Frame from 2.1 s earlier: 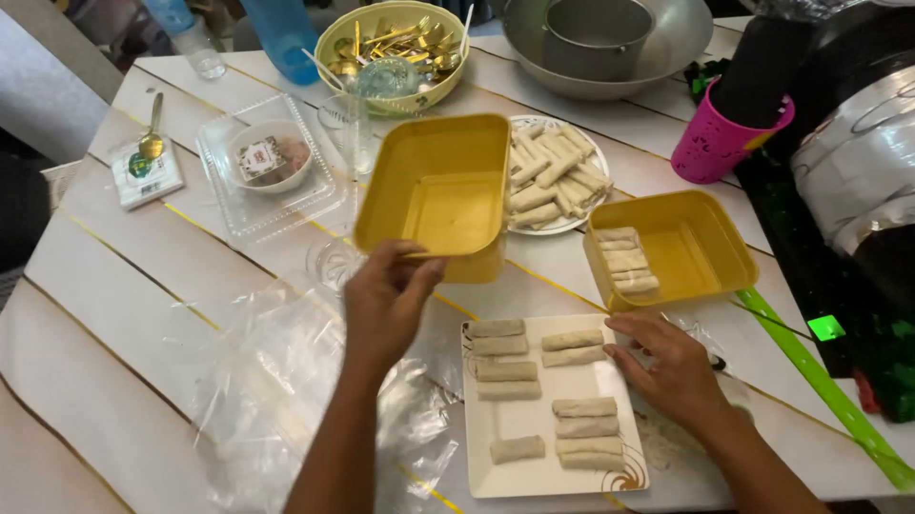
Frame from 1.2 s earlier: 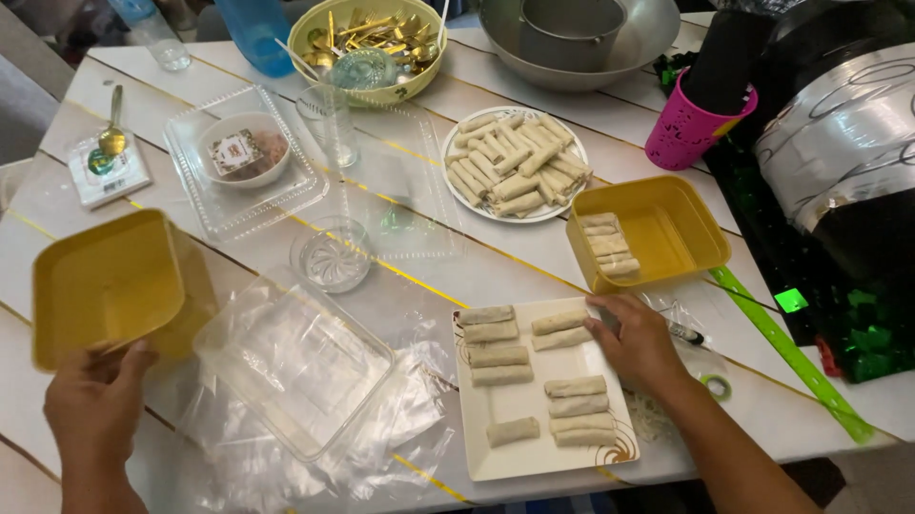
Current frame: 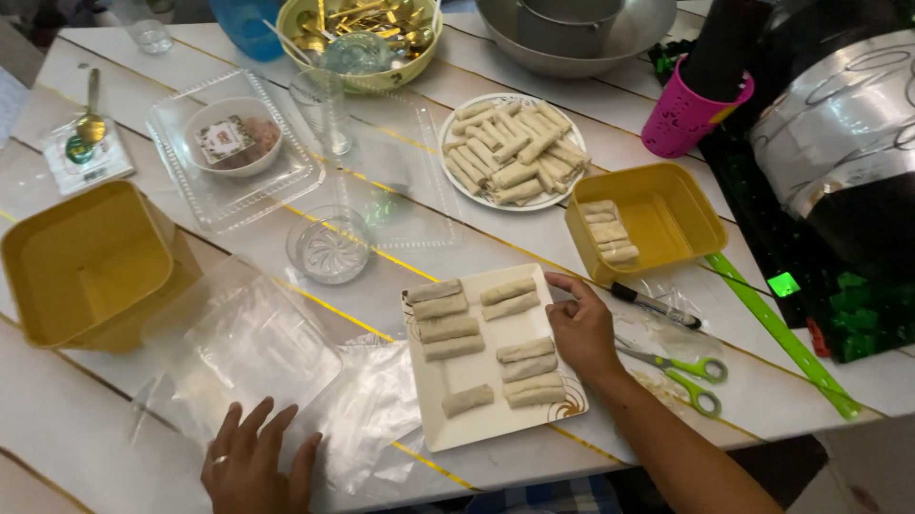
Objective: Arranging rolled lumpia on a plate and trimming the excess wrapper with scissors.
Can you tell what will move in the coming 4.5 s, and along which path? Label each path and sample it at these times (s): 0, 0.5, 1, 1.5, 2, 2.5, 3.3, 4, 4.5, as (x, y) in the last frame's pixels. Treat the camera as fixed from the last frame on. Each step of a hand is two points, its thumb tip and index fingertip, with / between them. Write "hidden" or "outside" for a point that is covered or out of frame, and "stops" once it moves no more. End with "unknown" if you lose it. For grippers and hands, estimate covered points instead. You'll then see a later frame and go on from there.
rolled lumpia: hidden hidden hidden hidden hidden (551, 133) (522, 181) (515, 309) (523, 282)
left hand: (311, 432)/(289, 412) (421, 402)/(408, 382) (407, 381)/(397, 364) (404, 382)/(385, 360) (406, 376)/(387, 358) (404, 370)/(388, 352) (408, 377)/(392, 355) (495, 324)/(490, 305) (503, 288)/(501, 276)
right hand: (552, 308)/(545, 278) (515, 315)/(518, 272) (501, 317)/(515, 283) (526, 286)/(527, 251) (571, 165)/(553, 156) (552, 147)/(542, 148) (533, 191)/(535, 178) (522, 313)/(518, 299) (540, 294)/(533, 271)

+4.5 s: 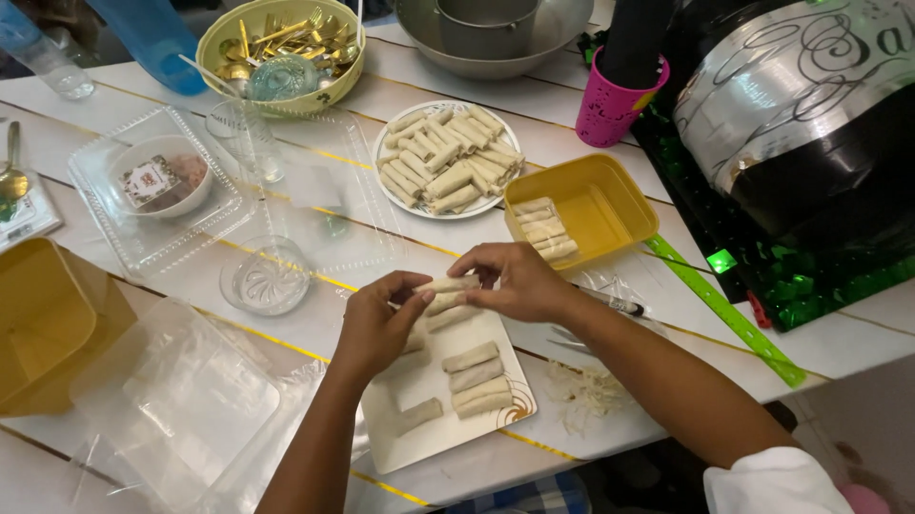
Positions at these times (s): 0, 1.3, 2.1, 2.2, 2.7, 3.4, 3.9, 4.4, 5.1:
rolled lumpia: (448, 286) (442, 289) (440, 290) (439, 291) (435, 292) (422, 287) (427, 333) (432, 352) (464, 370)
left hand: (429, 294)/(428, 282) (399, 305)/(408, 285) (405, 303)/(418, 292) (396, 301)/(412, 285) (369, 302)/(375, 281) (370, 324)/(358, 291) (434, 349)/(435, 329) (436, 365)/(426, 343) (468, 385)/(459, 357)
right hand: (464, 296)/(454, 274) (468, 290)/(450, 275) (445, 299)/(443, 280) (443, 302)/(441, 284) (443, 297)/(441, 284) (428, 293)/(428, 283) (437, 339)/(434, 353) (451, 370)/(446, 350) (473, 375)/(469, 364)

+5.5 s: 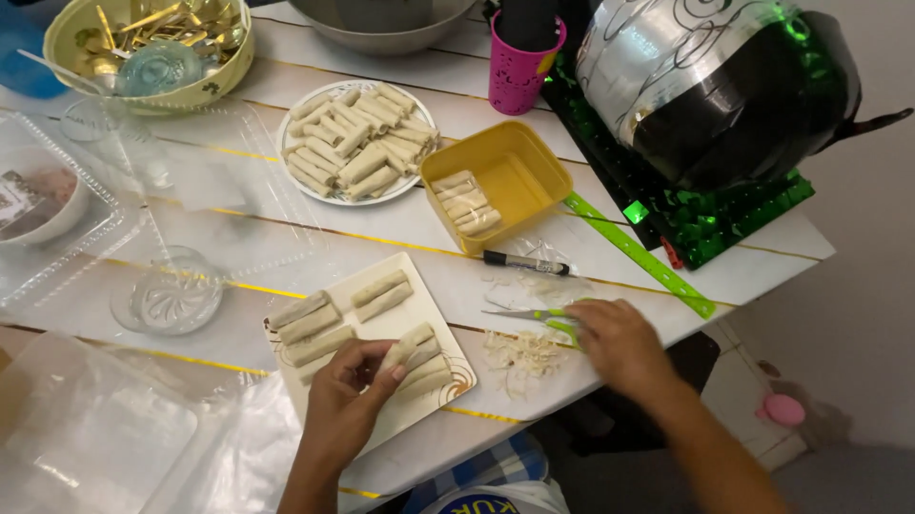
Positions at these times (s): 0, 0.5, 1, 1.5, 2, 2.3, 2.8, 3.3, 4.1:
rolled lumpia: (396, 356) (445, 336) (457, 333) (467, 331) (476, 335) (475, 333) (472, 328) (475, 329) (467, 335)
green-handled scissors: (546, 317) (551, 315) (564, 310) (580, 354) (563, 369) (564, 366) (568, 367) (557, 372) (549, 377)
left hand: (400, 368)/(400, 356) (455, 347)/(453, 333) (466, 344)/(468, 326) (476, 338)/(476, 327) (486, 341)/(487, 327) (481, 341)/(482, 321) (470, 329)/(474, 325) (465, 335)/(477, 319) (475, 343)/(476, 325)
right hand: (577, 329)/(564, 306) (584, 336)/(576, 310) (590, 333)/(578, 295) (584, 399)/(561, 352) (567, 418)/(543, 369) (567, 416)/(547, 371) (566, 413)/(543, 375) (560, 420)/(536, 378) (554, 430)/(526, 387)

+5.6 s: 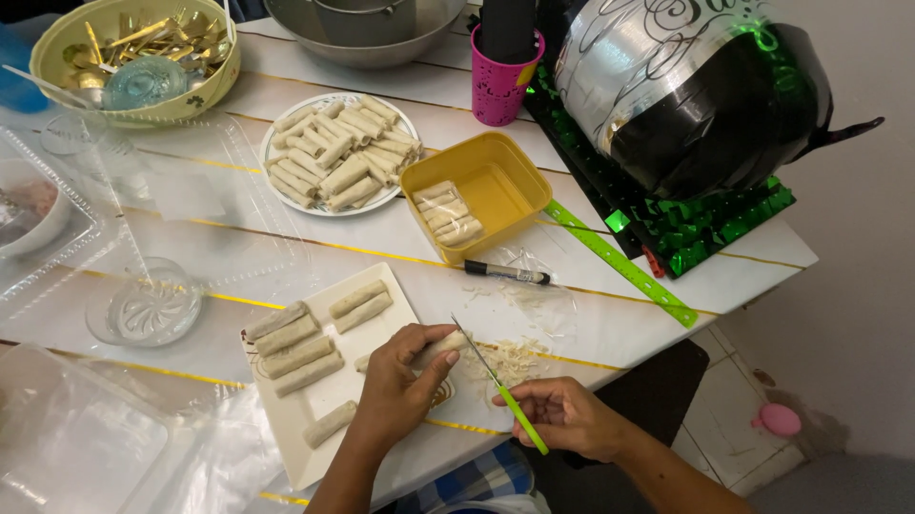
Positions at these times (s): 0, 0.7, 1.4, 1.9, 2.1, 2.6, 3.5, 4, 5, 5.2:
rolled lumpia: (442, 347) (439, 346) (439, 334) (445, 330) (445, 330) (448, 332) (440, 335) (353, 296) (357, 310) (379, 321)
green-handled scissors: (502, 388) (501, 385) (502, 382) (488, 388) (488, 386) (488, 386) (500, 378) (514, 349) (521, 335) (509, 338)
left hand: (453, 353)/(454, 334) (450, 351)/(451, 332) (431, 336)/(432, 338) (435, 331)/(442, 334) (433, 330)/(443, 333) (436, 332)/(446, 335) (433, 337)/(437, 338) (355, 305)/(350, 298) (358, 309)/(351, 293) (381, 325)/(372, 305)
right hand: (518, 432)/(493, 402) (513, 434)/(496, 402) (519, 432)/(492, 400) (507, 441)/(478, 410) (506, 436)/(479, 408) (495, 441)/(476, 408) (505, 434)/(496, 398) (548, 382)/(538, 341) (539, 387)/(531, 346) (517, 392)/(505, 356)

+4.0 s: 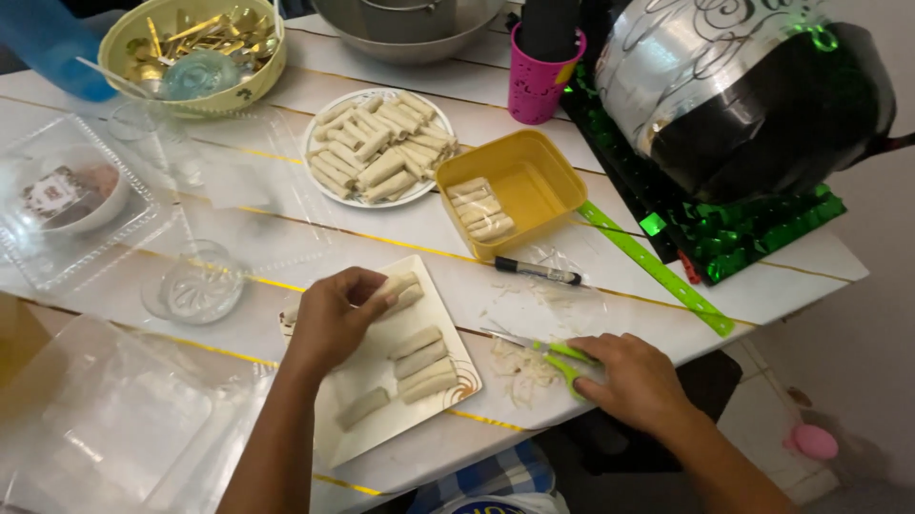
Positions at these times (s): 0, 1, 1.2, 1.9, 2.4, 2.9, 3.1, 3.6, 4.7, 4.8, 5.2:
rolled lumpia: (392, 288) (395, 302) (416, 314) (461, 347) (457, 358) (466, 350) (469, 356) (469, 355) (482, 348) (484, 350) (488, 353)
green-handled scissors: (545, 350) (553, 336) (542, 338) (521, 354) (513, 367) stops
left hand: (393, 297)/(388, 290) (397, 300)/(391, 285) (418, 318)/(409, 298) (453, 354)/(448, 347) (458, 360)/(449, 344) (468, 358)/(457, 336) (475, 364)/(458, 337) (473, 365)/(455, 336) (487, 366)/(464, 338) (489, 368)/(470, 337) (494, 372)/(475, 339)
right hand: (578, 385)/(569, 343) (569, 388)/(563, 347) (549, 391)/(537, 355) (526, 409)/(529, 355) (532, 421)/(528, 361) (528, 422)/(527, 364) (527, 417)/(525, 360) (530, 409)/(524, 362) (510, 430)/(512, 381) (511, 428)/(513, 379) (516, 421)/(512, 378)

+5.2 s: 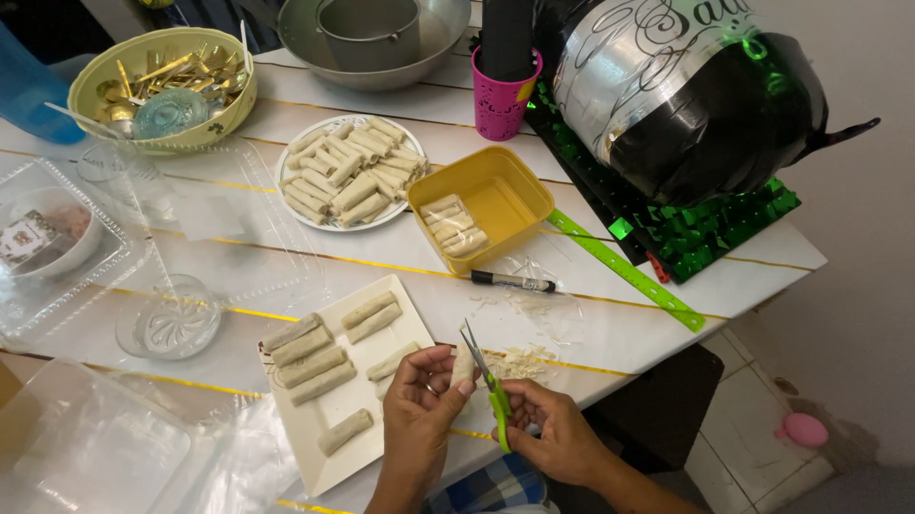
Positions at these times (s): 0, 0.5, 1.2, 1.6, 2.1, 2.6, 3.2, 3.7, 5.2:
rolled lumpia: (463, 366) (441, 364) (338, 312) (360, 292) stops
green-handled scissors: (490, 381) (502, 374) (530, 342) (527, 342) (528, 337) (528, 334) (524, 335) (523, 334) (512, 333)
left hand: (470, 383)/(450, 353) (447, 378)/(429, 351) (337, 320)/(332, 300) (340, 305)/(354, 268) (320, 292)/(342, 279) (334, 300)/(345, 286) (318, 281)/(327, 272) (301, 302)/(315, 284) outside/(268, 504)
right hand: (497, 430)/(490, 389) (503, 419)/(502, 386) (559, 367)/(547, 332) (558, 365)/(544, 332) (560, 359)/(549, 326) (561, 354)/(546, 322) (555, 350)/(543, 321) (552, 349)/(546, 326) (372, 182)/(353, 175)

